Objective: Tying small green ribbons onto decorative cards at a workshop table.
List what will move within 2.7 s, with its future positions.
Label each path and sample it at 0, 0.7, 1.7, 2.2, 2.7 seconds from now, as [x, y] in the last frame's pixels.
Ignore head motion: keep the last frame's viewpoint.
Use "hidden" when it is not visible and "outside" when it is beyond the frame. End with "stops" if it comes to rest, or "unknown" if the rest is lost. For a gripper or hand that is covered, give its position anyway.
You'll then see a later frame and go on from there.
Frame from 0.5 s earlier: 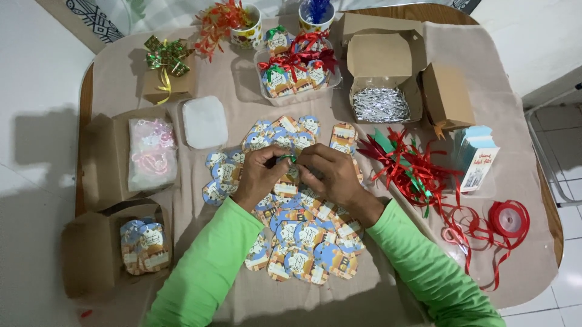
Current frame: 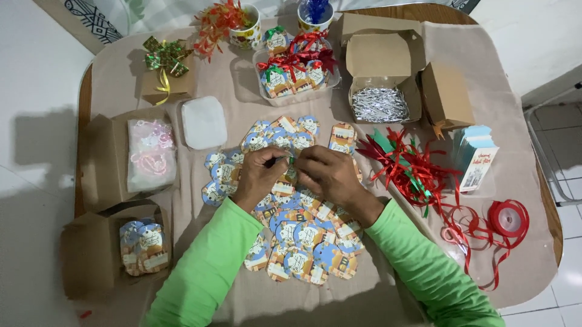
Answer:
blue and orange decorative card: [286, 180] [291, 178] [295, 172] stops

